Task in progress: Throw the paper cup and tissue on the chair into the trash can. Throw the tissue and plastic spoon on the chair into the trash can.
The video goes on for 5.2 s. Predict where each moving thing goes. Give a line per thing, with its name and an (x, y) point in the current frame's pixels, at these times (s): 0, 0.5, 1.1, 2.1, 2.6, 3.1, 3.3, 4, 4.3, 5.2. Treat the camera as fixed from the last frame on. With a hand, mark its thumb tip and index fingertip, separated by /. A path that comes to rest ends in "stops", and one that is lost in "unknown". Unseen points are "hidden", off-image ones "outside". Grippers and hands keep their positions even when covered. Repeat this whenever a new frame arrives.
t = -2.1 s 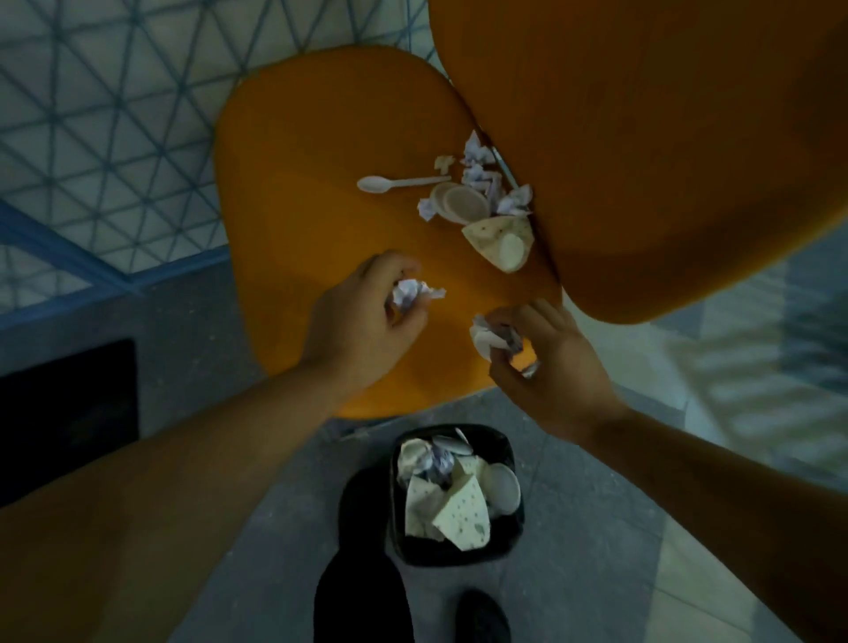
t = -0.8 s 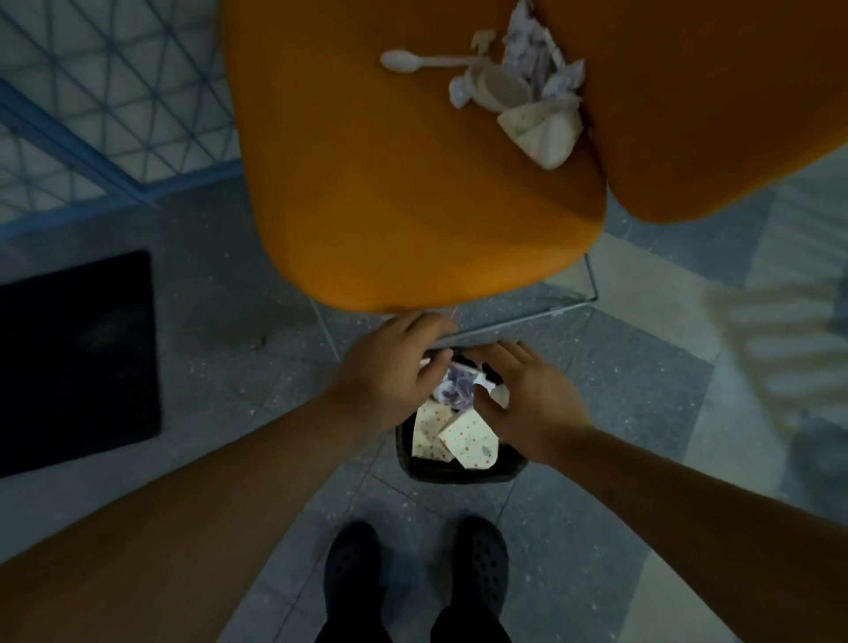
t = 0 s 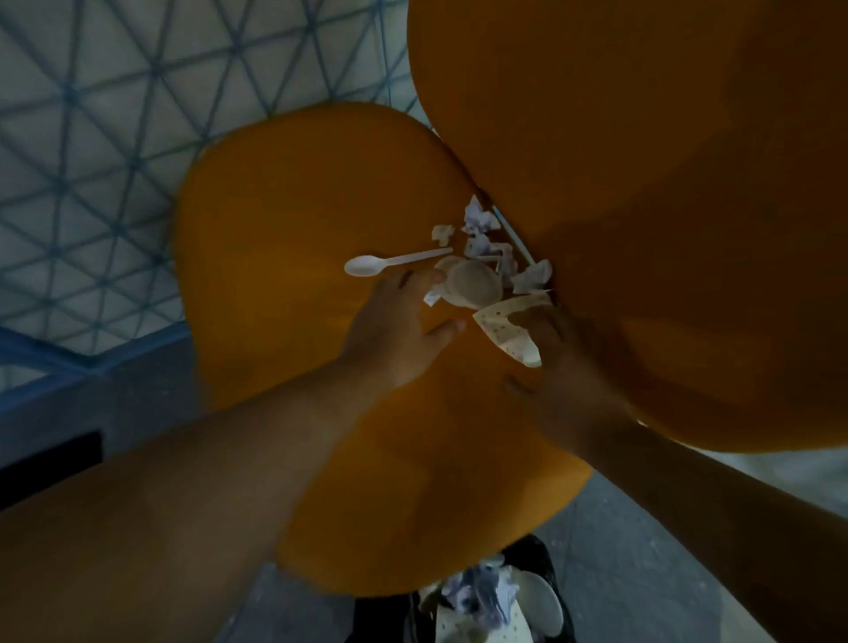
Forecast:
flattened round paper cup: (470, 282) (475, 280) (458, 331) outside outside stops
crushed dotted paper cup: (513, 327) (511, 324) (533, 375) outside (504, 589) (538, 606) stops
small tissue ball: (432, 296) (432, 296) (432, 296) (432, 296) (432, 296) (432, 296) (432, 296) (432, 296) (428, 293) outside
crumpled white tissue: (531, 277) (531, 277) (531, 277) (531, 277) (531, 277) (531, 277) (531, 277) (531, 277) (512, 295) (612, 614)
left hand: (463, 317)/(446, 272) (449, 263)/(446, 244) (455, 312)/(434, 279) outside outside/(449, 623) (493, 628)/(482, 606) (513, 566)/(500, 533) (447, 301)/(444, 265) (432, 299)/(436, 288) outside/(532, 615)
right hand: (500, 375)/(513, 316) (515, 360)/(516, 323) (543, 425)/(545, 373) outside outside/(481, 610) outside/(526, 600) (593, 632)/(570, 587) (494, 304)/(492, 269) (516, 302)/(510, 273) outside/(604, 638)

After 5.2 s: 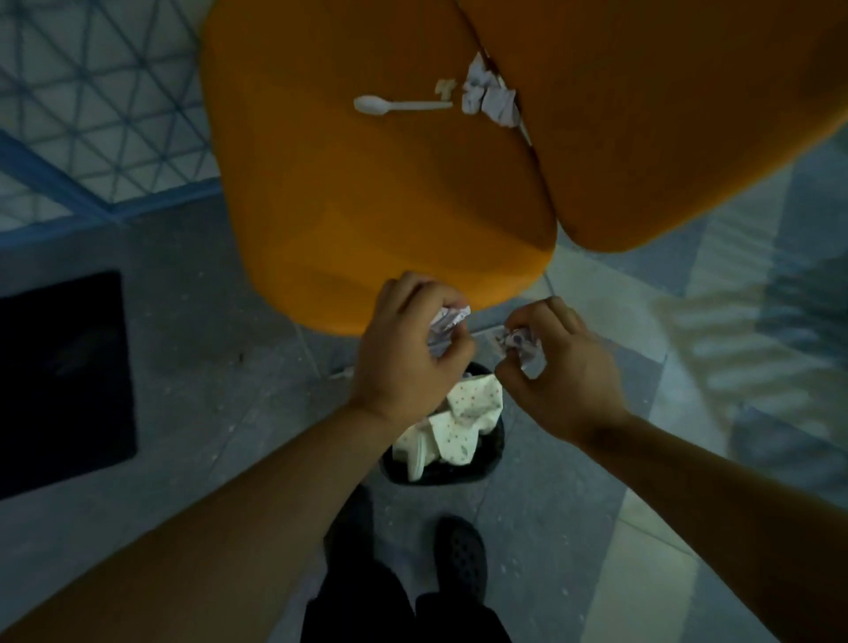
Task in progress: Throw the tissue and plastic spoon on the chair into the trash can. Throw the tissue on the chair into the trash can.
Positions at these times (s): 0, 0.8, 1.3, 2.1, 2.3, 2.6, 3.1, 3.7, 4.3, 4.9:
small tissue ball: (447, 325) (411, 418) (398, 451) stops
crumpled white tissue: (522, 347) (430, 391) stops
white plastic spoon: (399, 105) (399, 105) (399, 105) (399, 105) (402, 100) (386, 86) (352, 70) (384, 314) hidden hidden
small beige tissue scrap: (445, 89) (445, 89) (445, 89) (445, 89) (445, 89) (440, 93) (436, 104) hidden hidden hidden
left hand: (467, 321)/(460, 305) (401, 440)/(400, 426) (430, 304)/(426, 280) (393, 108)/(392, 76) (385, 105)/(388, 89) (368, 85)/(365, 81) (339, 64)/(335, 69) (396, 308)/(392, 304) (404, 422)/(398, 403) (429, 370)/(423, 325)
right hand: (502, 360)/(507, 330) (428, 426)/(425, 394) (442, 330)/(436, 304) (451, 121)/(453, 93) (435, 83)/(431, 45) (440, 85)/(427, 80) (430, 104)/(421, 95) (456, 357)/(444, 349) (432, 408)/(421, 401) (431, 391)/(421, 366)

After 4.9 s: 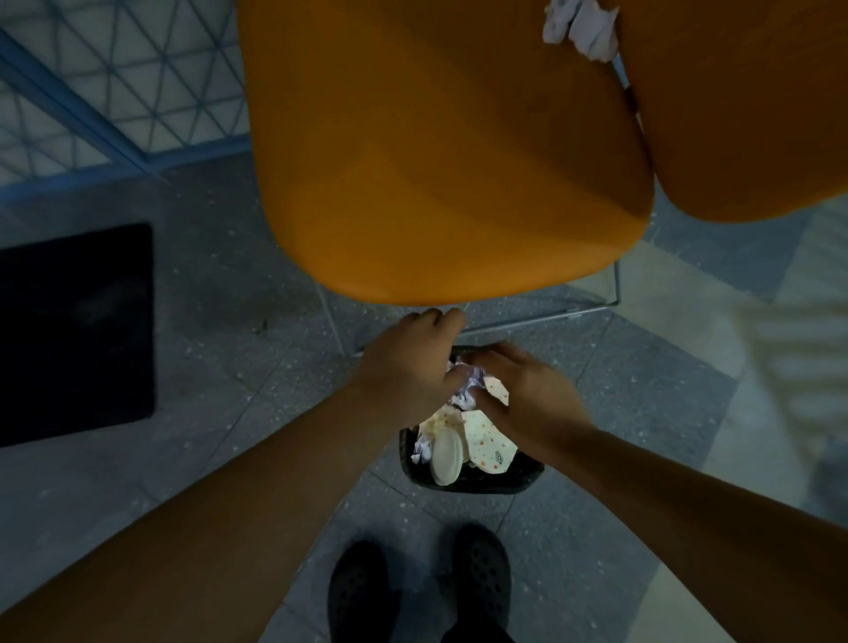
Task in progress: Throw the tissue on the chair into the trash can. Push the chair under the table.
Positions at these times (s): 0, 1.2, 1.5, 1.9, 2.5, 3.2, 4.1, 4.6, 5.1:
crumpled pointed white tissue: (559, 19) (559, 19) (559, 19) (577, 19) (525, 50) (514, 313) (440, 422) (424, 473) (424, 473)
crumpled white tissue piece: (595, 30) (595, 30) (595, 30) (582, 44) (586, 57) (561, 388) (472, 415) (452, 461) (452, 461)
left hand: (472, 361)/(470, 305) (506, 10)/outside (559, 35)/outside (563, 25)/(579, 23) (518, 47)/(513, 57) (505, 333)/(503, 304) (446, 435)/(436, 400) (406, 405)/(372, 333) unknown
right hand: (471, 386)/(462, 355) (545, 43)/outside (564, 50)/outside (577, 46)/(590, 11) (592, 81)/(586, 58) (555, 404)/(551, 381) (468, 433)/(461, 388) (442, 433)/(450, 368) unknown

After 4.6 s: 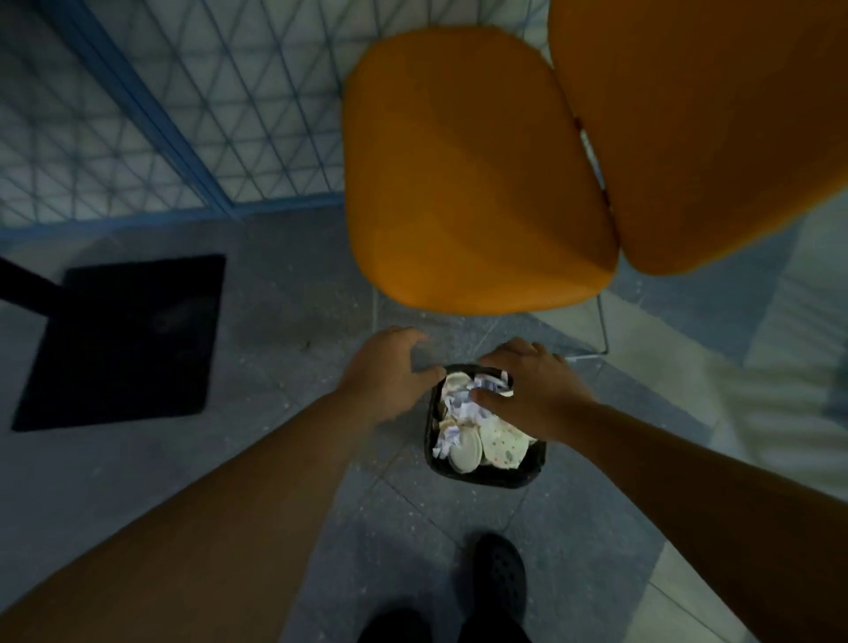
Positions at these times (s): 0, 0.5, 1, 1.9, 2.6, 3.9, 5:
orange padded chair: (576, 159) (576, 159) (576, 159) (576, 159) (576, 159) (576, 159) (594, 59)
left hand: (449, 367)/(427, 326) outside unknown
right hand: (469, 388)/(475, 354) outside unknown

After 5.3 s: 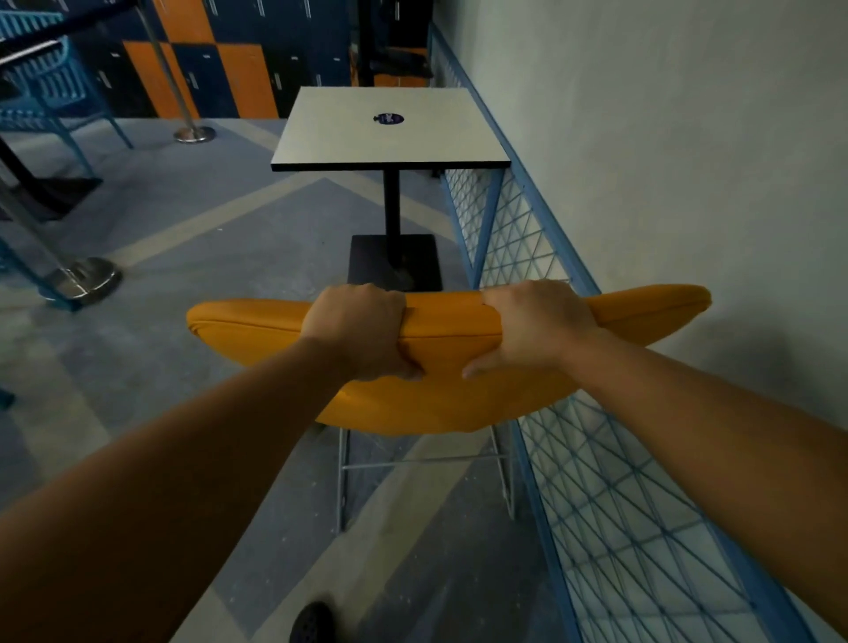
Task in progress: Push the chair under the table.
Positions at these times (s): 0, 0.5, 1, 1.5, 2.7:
orange padded chair: (445, 371) (431, 342) (420, 298) (415, 254) (405, 203)
left hand: (424, 377)/(393, 327) (420, 319)/(389, 280) (410, 252)/(385, 222) (396, 189)/(377, 163) (386, 127)/(372, 109)
right hand: (461, 375)/(485, 319) (452, 312)/(477, 272) (435, 244)/(459, 215) (417, 180)/(435, 161) (402, 119)/(418, 106)

